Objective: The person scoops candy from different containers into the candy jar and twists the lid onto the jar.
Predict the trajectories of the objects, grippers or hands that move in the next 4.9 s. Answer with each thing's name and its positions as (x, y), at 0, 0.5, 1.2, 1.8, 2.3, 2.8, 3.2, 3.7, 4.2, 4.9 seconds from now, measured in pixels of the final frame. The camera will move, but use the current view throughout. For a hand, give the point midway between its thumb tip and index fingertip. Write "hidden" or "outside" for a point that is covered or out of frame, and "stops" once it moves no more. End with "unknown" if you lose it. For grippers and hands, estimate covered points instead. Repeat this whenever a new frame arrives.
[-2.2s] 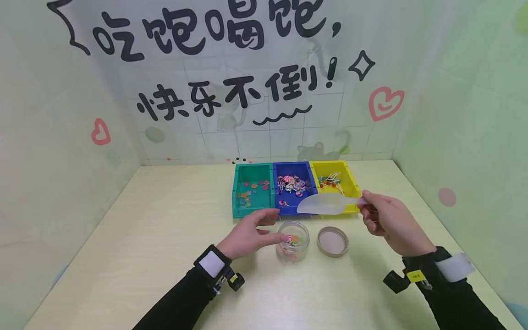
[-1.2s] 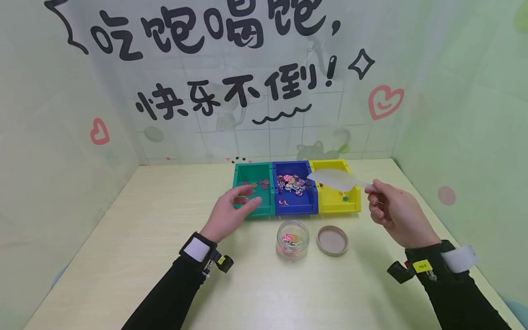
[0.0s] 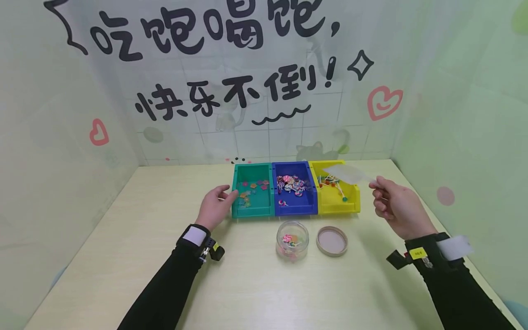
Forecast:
translucent plastic scoop: (348, 174) (349, 185) (346, 197) (340, 188) (336, 187) (333, 188) (332, 190) (330, 190) (332, 189) (340, 184)
right hand: (365, 181) (361, 187) (345, 190) (342, 196) (338, 195) (336, 196) (336, 197) (333, 198) (335, 199) (344, 196)

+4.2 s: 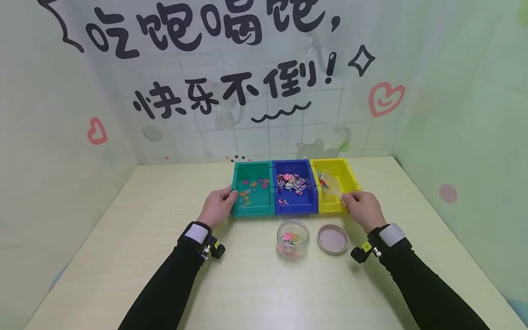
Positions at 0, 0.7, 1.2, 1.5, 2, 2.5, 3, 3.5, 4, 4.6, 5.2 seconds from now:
translucent plastic scoop: (333, 187) (341, 182) (343, 181) (345, 179) (350, 176) (353, 172) (351, 173) (345, 177) (341, 184) (338, 199) (330, 218)
bunch of small lollipops: (324, 181) (334, 177) (335, 176) (336, 174) (340, 171) (343, 168) (339, 170) (333, 176) (330, 183) (325, 197) (319, 220)
left hand: (234, 186) (234, 187) (230, 186) (226, 186) (224, 182) (244, 191) (265, 207) (283, 227) (287, 233) stops
right hand: (336, 197) (346, 195) (349, 193) (353, 192) (360, 188) (366, 184) (369, 183) (366, 186) (366, 190) (362, 200) (352, 214)

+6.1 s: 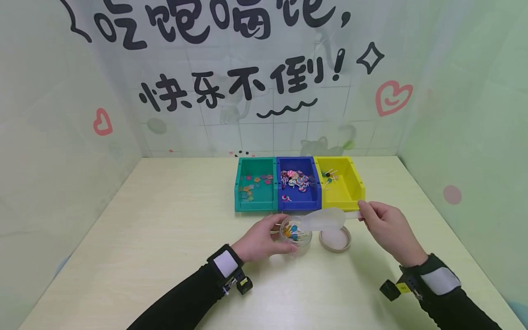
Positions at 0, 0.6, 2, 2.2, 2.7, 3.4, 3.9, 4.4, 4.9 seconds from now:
translucent plastic scoop: (328, 219) (327, 219) (325, 214) (326, 211) (322, 203) (317, 189) (313, 178) (307, 172) (287, 180)
left hand: (289, 230) (289, 230) (285, 223) (280, 217) (266, 199) (241, 178) (232, 177) (234, 180) (236, 183)
right hand: (351, 209) (352, 211) (350, 208) (350, 207) (347, 203) (341, 196) (336, 190) (324, 189) (303, 192)

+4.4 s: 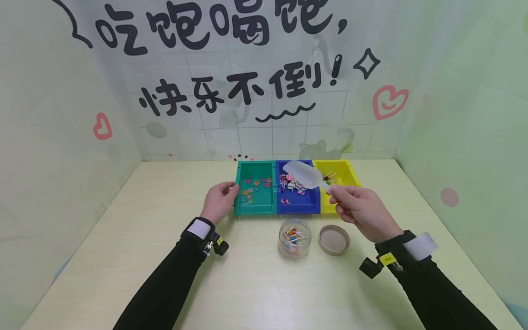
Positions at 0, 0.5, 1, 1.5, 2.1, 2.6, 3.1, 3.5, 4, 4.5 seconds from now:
translucent plastic scoop: (306, 175) (286, 183) (267, 189) (264, 194) (257, 195) (253, 188) stops
orange candy slices: hidden hidden (247, 194) (247, 194) (247, 194) (246, 183) stops
right hand: (323, 191) (302, 195) (283, 191) (276, 194) (267, 194) (255, 190) stops

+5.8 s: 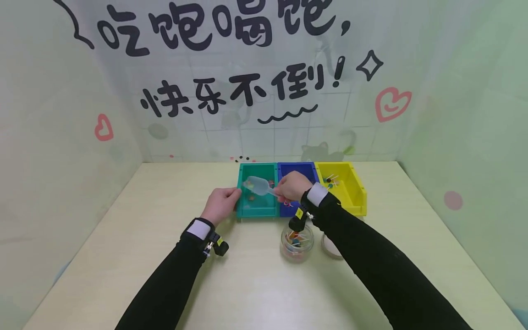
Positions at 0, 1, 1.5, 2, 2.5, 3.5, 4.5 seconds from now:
translucent plastic scoop: (259, 186) (267, 182) (274, 178) (283, 179) (297, 181) (329, 193) (335, 210)
orange candy slices: (248, 183) (252, 178) (257, 173) (264, 174) (278, 175) (304, 188) (310, 211)
left hand: (238, 189) (239, 189) (238, 189) (232, 184) (229, 182) (268, 204) (291, 235)
right hand: (272, 193) (283, 189) (291, 185) (301, 186) (317, 189) (351, 204) (359, 212)

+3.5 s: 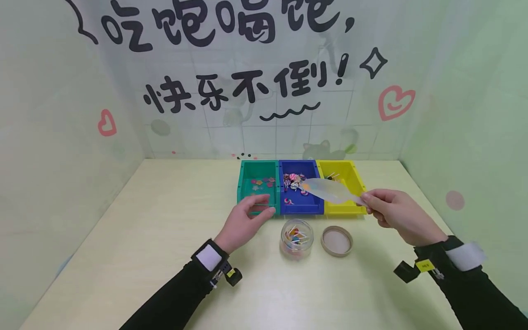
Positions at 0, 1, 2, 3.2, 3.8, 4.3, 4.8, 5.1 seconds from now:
translucent plastic scoop: (330, 191) (336, 208) (330, 225) (325, 215) (331, 203) (338, 185) (340, 168) (338, 165)
orange candy slices: (305, 186) (311, 208) (294, 233) stops
left hand: (269, 202) (292, 232) (291, 233) (291, 232) (290, 231) (273, 197) (248, 177) (238, 174)
right hand: (352, 202) (360, 211) (349, 219) (350, 223) (350, 221) (356, 207) (357, 191) (352, 186)

